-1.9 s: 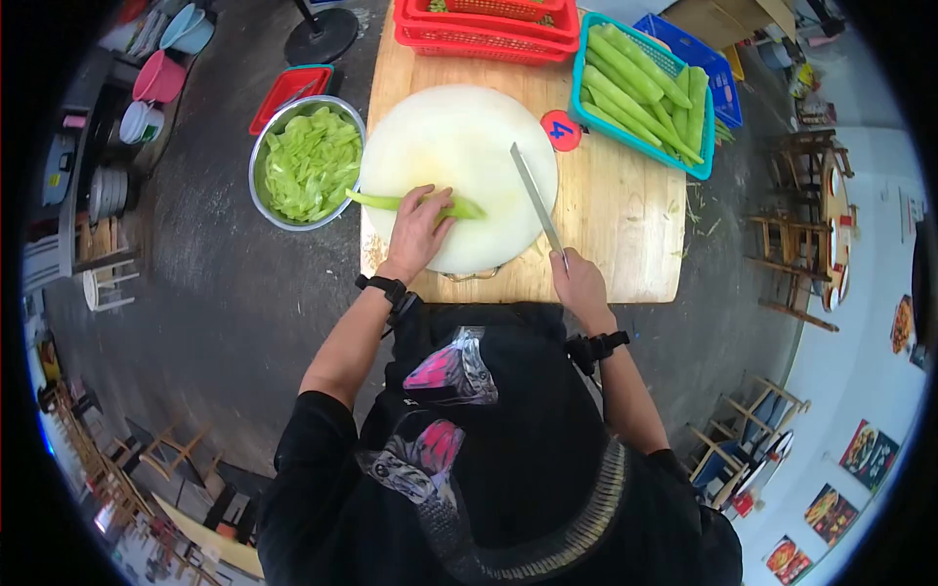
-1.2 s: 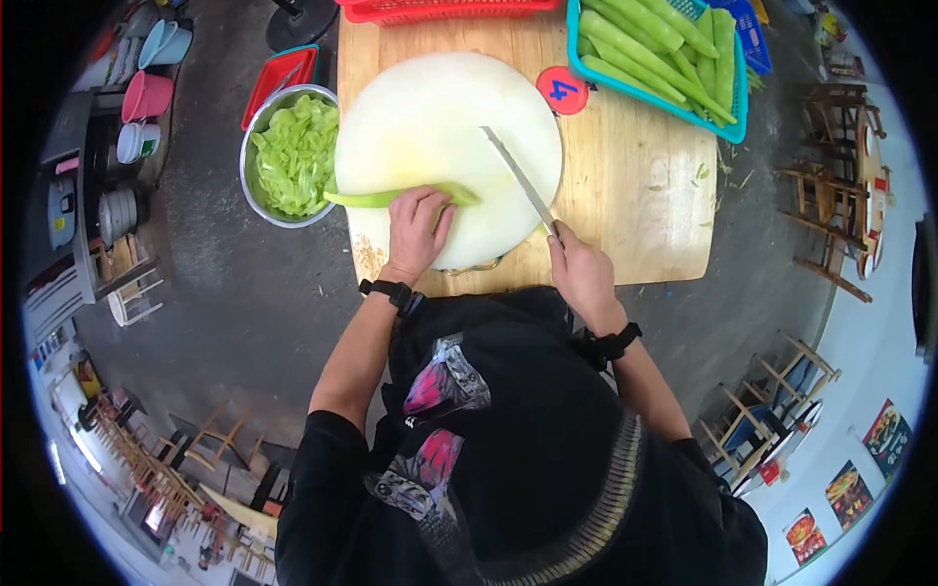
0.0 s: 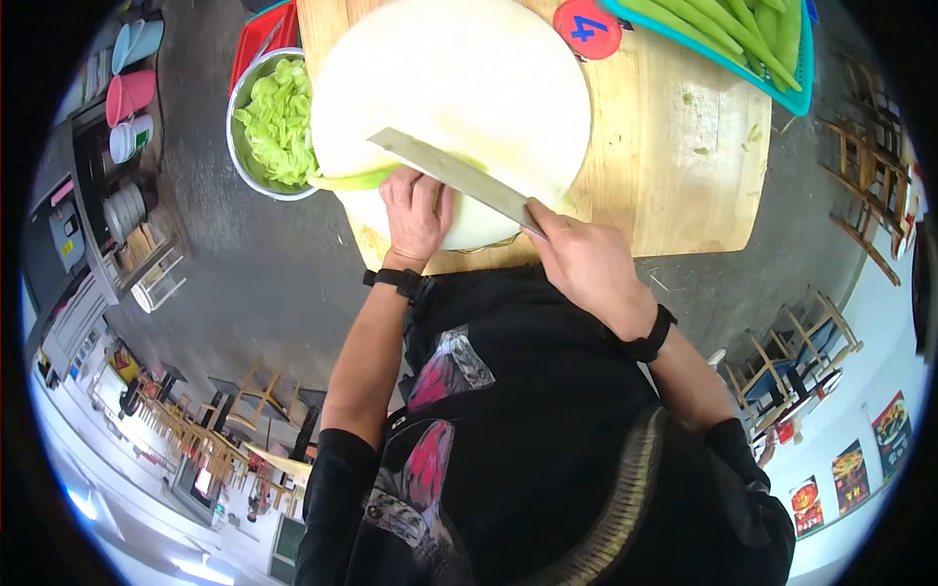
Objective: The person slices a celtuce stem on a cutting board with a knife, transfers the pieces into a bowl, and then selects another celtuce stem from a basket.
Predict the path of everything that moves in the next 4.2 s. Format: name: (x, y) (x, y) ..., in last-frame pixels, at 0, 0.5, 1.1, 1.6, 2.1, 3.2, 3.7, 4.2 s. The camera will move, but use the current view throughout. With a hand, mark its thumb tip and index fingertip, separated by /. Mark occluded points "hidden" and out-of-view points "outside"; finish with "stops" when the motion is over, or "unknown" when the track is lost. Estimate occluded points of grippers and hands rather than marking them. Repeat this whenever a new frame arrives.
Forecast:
steel kitchen knife: (462, 179) (458, 193) (458, 190) (460, 190) (462, 189) (440, 161) (452, 186) (455, 183)
right hand: (533, 233)/(533, 207) (526, 251)/(538, 228) (527, 246)/(535, 221) (530, 246)/(536, 222) (529, 245)/(537, 225) (504, 210)/(511, 201) (519, 239)/(530, 225) (523, 236)/(533, 224)

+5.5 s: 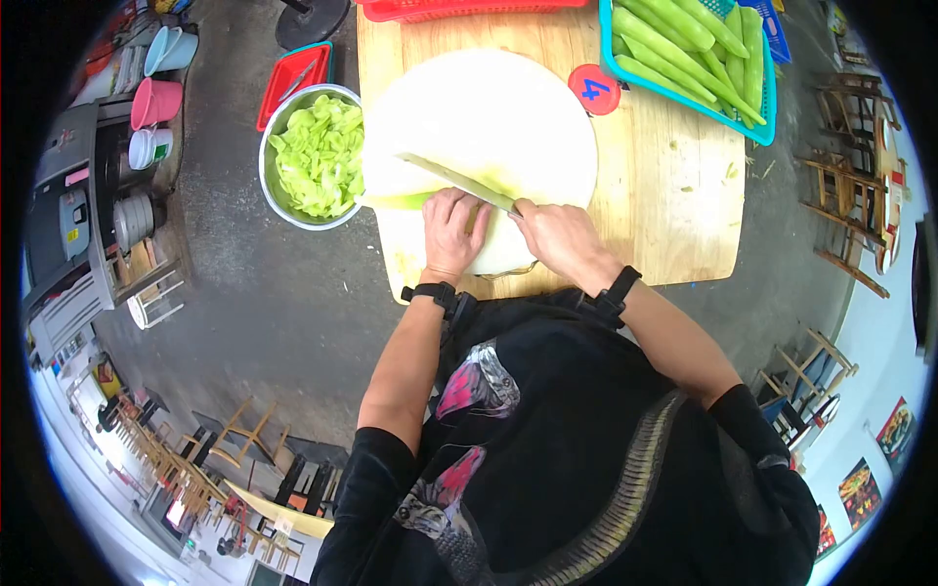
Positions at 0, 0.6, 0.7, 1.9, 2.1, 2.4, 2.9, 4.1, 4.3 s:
steel kitchen knife: (465, 183) (493, 209) (492, 208) (492, 209) (493, 208) (487, 204) (470, 191) (456, 183) (476, 203)
right hand: (518, 219)/(531, 219) (544, 248)/(556, 246) (546, 250)/(556, 248) (549, 251)/(558, 248) (553, 253)/(562, 249) (546, 246)/(553, 241) (525, 232)/(538, 231) (515, 218)/(525, 218) (530, 238)/(544, 238)

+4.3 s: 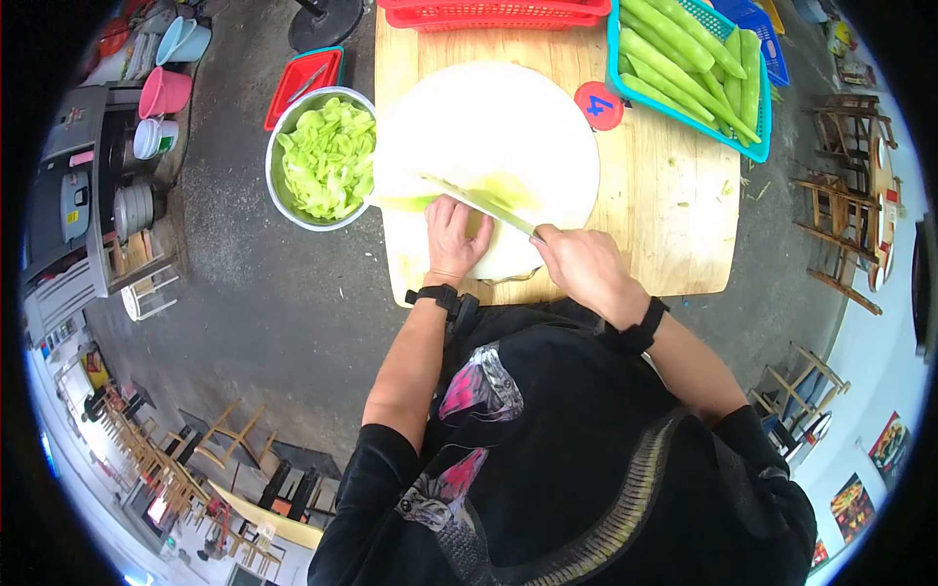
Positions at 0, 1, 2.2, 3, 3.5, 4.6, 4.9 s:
right hand: (535, 242)/(548, 243) (548, 255)/(559, 254) (535, 242)/(547, 242) (539, 249)/(551, 248) (533, 241)/(547, 243) (550, 259)/(560, 260) (550, 261)/(562, 261)

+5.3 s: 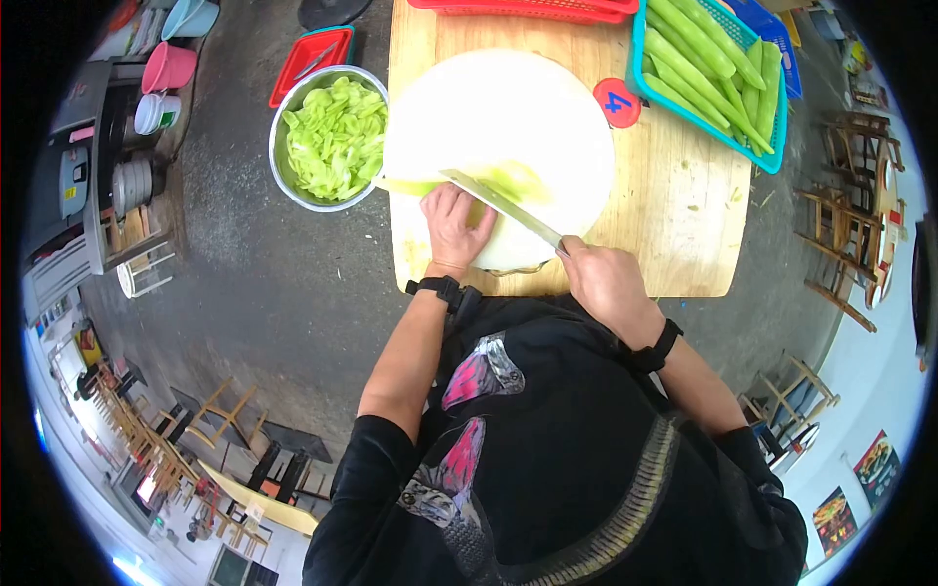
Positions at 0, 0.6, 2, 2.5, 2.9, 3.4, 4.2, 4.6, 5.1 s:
steel kitchen knife: (507, 208) (466, 178) (540, 209) (522, 214) (525, 216) (502, 195) (527, 215) stops
peeled green celtuce stem: (429, 189) (434, 190) (465, 196) stops
left hand: (489, 208)/(477, 189) (489, 206)/(479, 195) (505, 212)/(503, 205) (502, 214)/(499, 203) stops
right hand: (566, 256)/(574, 257) (528, 218)/(531, 214) (580, 250)/(589, 256) (573, 264)/(583, 263) (577, 265)/(586, 265) (564, 238)/(567, 238) (581, 261)/(591, 262) stops

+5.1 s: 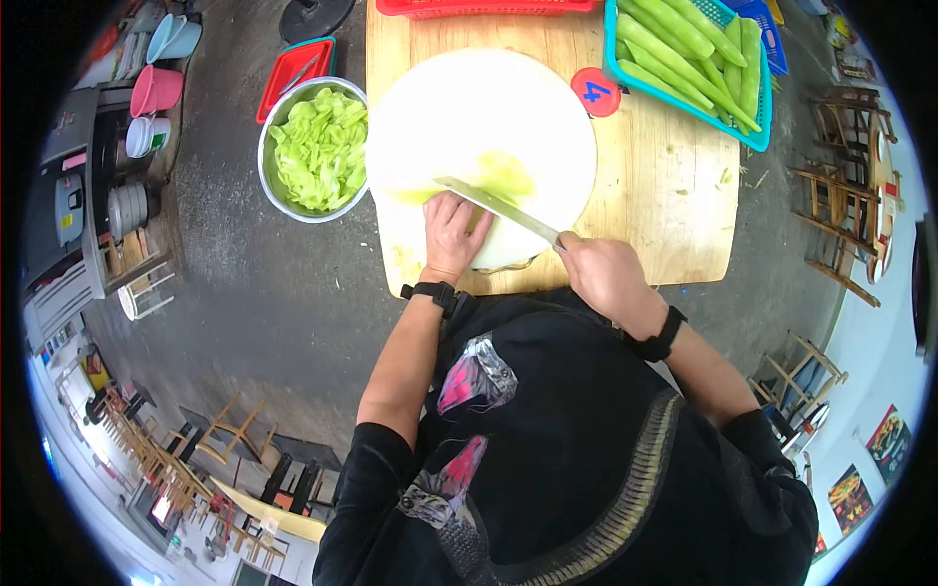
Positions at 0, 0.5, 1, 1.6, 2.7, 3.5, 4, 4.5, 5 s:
steel kitchen knife: (503, 208) (492, 199) (502, 210) (500, 207) (501, 211) (483, 195) (489, 203) (496, 210) (500, 211)
right hand: (560, 252)/(571, 252) (546, 236)/(562, 239) (559, 250)/(574, 252) (557, 249)/(570, 251) (557, 251)/(573, 255) (542, 231)/(550, 232) (542, 240)/(559, 243) (553, 247)/(567, 249) (556, 249)/(571, 252)

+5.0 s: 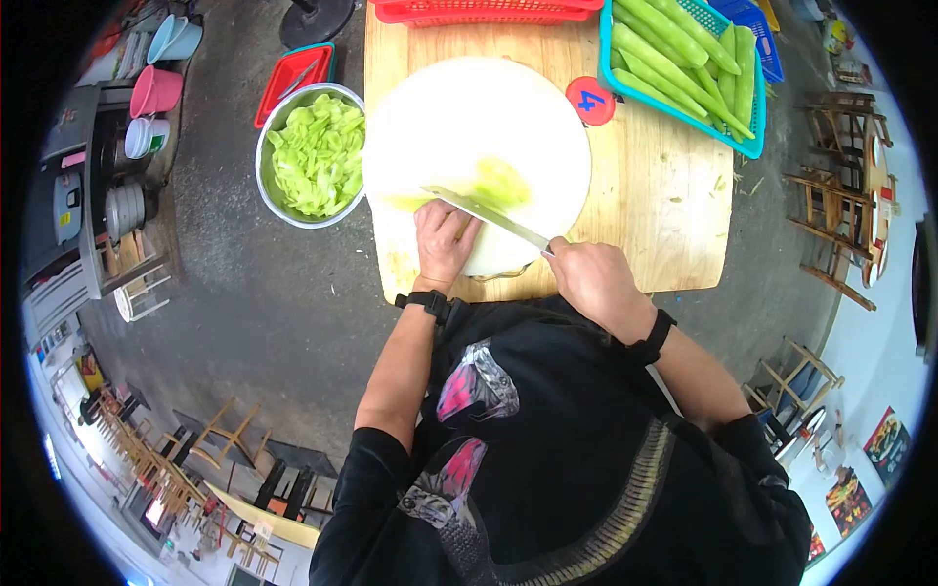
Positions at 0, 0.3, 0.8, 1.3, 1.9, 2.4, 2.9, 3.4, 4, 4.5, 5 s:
steel kitchen knife: (494, 218) (489, 215) (481, 202) (486, 216) (457, 197) (476, 206) (484, 216) (489, 216) (469, 201) (478, 215) (460, 203)
right hand: (549, 256)/(565, 259) (544, 255)/(560, 256) (541, 239)/(550, 241) (540, 253)/(556, 255) (522, 227)/(528, 228) (533, 241)/(548, 244) (541, 251)/(558, 254) (546, 252)/(562, 255) (520, 228)/(533, 230) (535, 249)/(550, 252) (518, 232)/(532, 233)

